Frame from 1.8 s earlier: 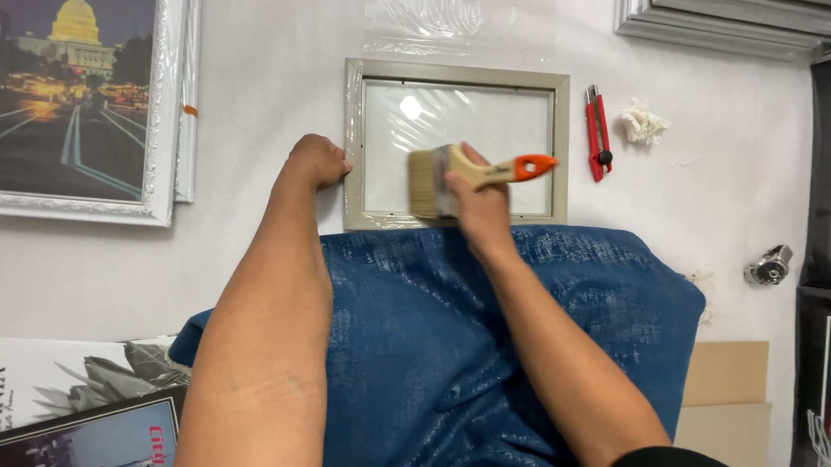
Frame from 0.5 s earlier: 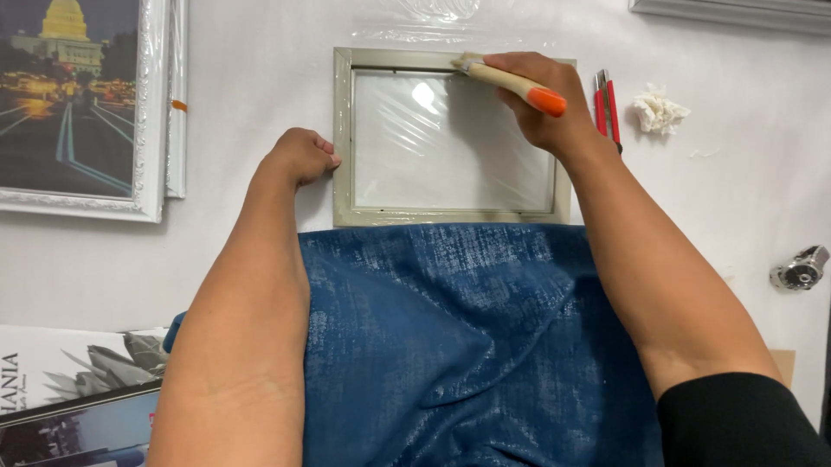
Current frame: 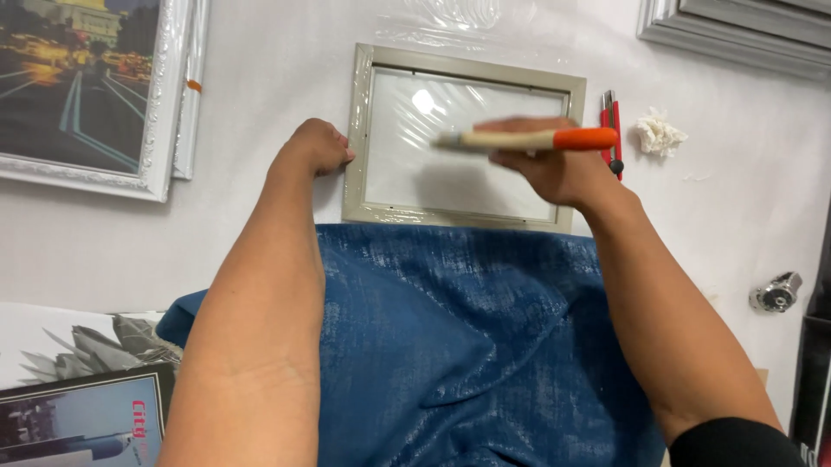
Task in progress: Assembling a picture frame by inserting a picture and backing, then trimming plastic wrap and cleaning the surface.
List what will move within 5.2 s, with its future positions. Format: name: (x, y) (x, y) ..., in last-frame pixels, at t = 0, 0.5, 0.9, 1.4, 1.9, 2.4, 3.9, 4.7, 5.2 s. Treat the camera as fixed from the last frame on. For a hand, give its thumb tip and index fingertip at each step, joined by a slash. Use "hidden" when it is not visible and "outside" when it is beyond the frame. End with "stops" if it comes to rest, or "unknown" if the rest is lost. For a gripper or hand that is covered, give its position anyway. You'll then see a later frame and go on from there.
wooden paintbrush with orange tip: (509, 140) (447, 202) (394, 61) (394, 126) (623, 169) (418, 112) (506, 93) (684, 185) (670, 188)
crumpled white cloth wad: (658, 135) (658, 135) (658, 135) (658, 135) (658, 135) (658, 135) (658, 135) (658, 135) (638, 125)
right hand: (494, 160)/(481, 136) (443, 212)/(425, 194) (383, 80)/(367, 64) (381, 155)/(382, 129) (603, 188)/(626, 184) (385, 110)/(402, 108) (534, 85)/(538, 54) (702, 179)/(721, 162) (644, 135)/(641, 127)

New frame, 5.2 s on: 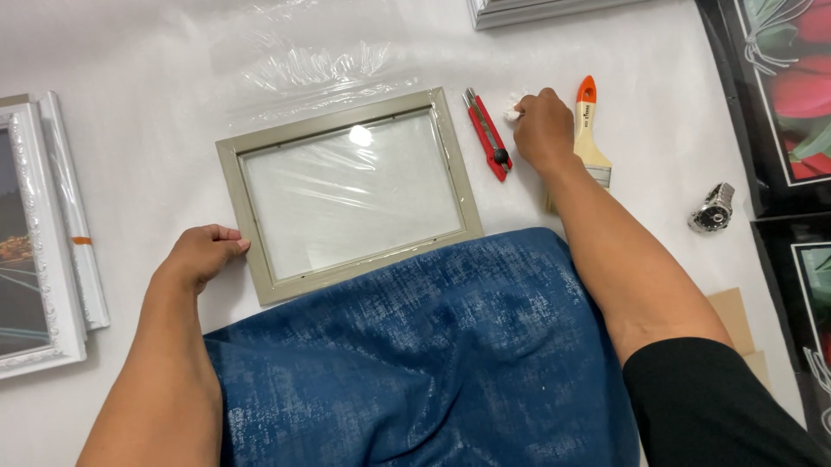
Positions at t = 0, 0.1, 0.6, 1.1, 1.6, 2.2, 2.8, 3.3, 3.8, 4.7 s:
crumpled white cloth wad: (517, 113) (516, 114) (431, 99) (375, 160) (353, 173) (341, 197) (341, 201) (312, 232) (284, 258) (252, 253)
left hand: (246, 247)/(239, 244) (246, 247)/(239, 242) (247, 251)/(241, 248) (245, 248)/(235, 243) (236, 250)/(231, 248) (221, 239)/(226, 247) (238, 248)/(235, 250) (242, 248)/(239, 246) (243, 246)/(239, 245) (227, 246)/(233, 247)
right hand: (525, 120)/(520, 113) (527, 121)/(521, 114) (438, 96)/(440, 89) (386, 169)/(383, 162) (364, 178)/(362, 168) (352, 198)/(348, 191) (354, 201)/(348, 194) (324, 231)/(316, 224) (296, 246)/(293, 247) (264, 250)/(265, 249)

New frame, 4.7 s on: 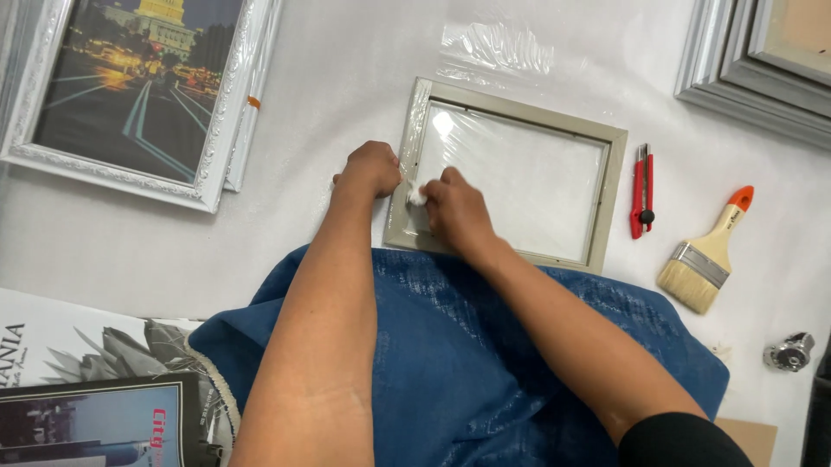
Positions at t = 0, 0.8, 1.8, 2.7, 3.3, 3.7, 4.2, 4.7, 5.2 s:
crumpled white cloth wad: (417, 195) (447, 214) (471, 135) (570, 171) (412, 221) (565, 258) (406, 209) (517, 205) (526, 197)
right hand: (427, 197)/(427, 196) (462, 222)/(460, 213) (483, 130)/(481, 134) (587, 178)/(580, 173) (434, 220)/(427, 216) (576, 254)/(567, 251) (426, 207)/(415, 202) (526, 212)/(520, 205) (539, 203)/(532, 197)

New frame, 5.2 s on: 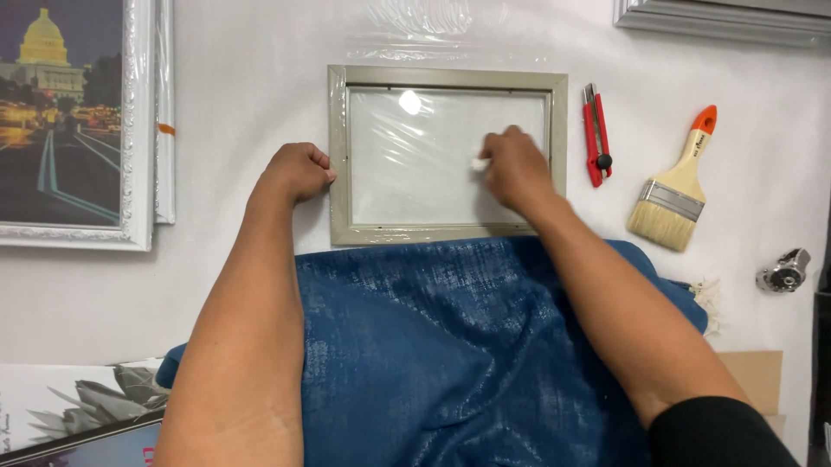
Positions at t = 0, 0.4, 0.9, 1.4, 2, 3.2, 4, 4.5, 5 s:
crumpled white cloth wad: (479, 165) (400, 184) (442, 158) (476, 159) (398, 151) (402, 149) (371, 134) (500, 125) (506, 179)
left hand: (333, 179)/(328, 176) (330, 174)/(311, 154) (307, 203)/(317, 124) (294, 195)/(311, 129) (293, 194)/(315, 125) (301, 187)/(320, 127) (300, 192)/(316, 128) (295, 184)/(313, 127) (297, 190)/(318, 125)
right hand: (494, 168)/(485, 164) (424, 185)/(413, 176) (453, 161)/(448, 153) (486, 167)/(480, 157) (414, 151)/(411, 138) (420, 153)/(418, 140) (386, 142)/(384, 128) (511, 134)/(507, 127) (520, 188)/(515, 184)

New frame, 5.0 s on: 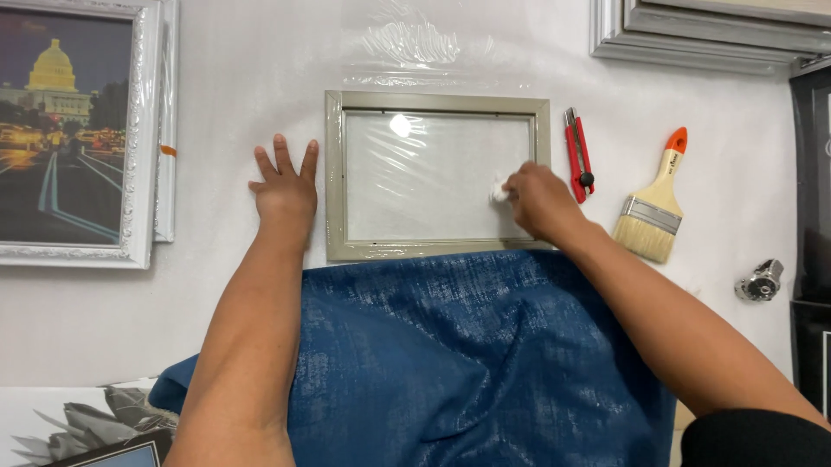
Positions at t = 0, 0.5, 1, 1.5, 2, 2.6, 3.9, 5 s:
crumpled white cloth wad: (500, 192) (498, 125) (490, 195) (477, 228) (460, 145) (434, 127) (392, 176) (344, 199)
right hand: (514, 200)/(509, 197) (515, 130)/(505, 129) (503, 192)/(496, 191) (496, 222)/(484, 224) (474, 145)/(462, 148) (444, 131)/(439, 131) (410, 173)/(397, 172) (363, 198)/(351, 195)

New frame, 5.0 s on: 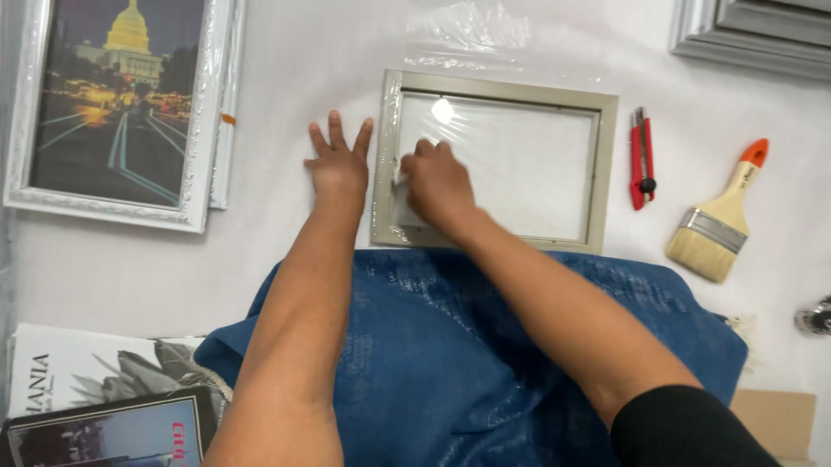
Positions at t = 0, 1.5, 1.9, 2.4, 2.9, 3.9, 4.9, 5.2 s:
crumpled white cloth wad: (400, 174) (549, 198) (406, 182) (507, 166) (490, 150) (563, 144) (500, 105) (477, 109)
left hand: (347, 179)/(366, 120) (331, 214)/(358, 123) (358, 181)/(381, 120) (339, 204)/(364, 124) (349, 202)/(372, 118) stops
right hand: (418, 175)/(407, 171) (557, 192)/(545, 198) (429, 179)/(421, 175) (522, 168)/(514, 166) (505, 157)/(497, 151) (575, 148)/(568, 144) (517, 116)/(507, 112) (493, 113)/(481, 110)

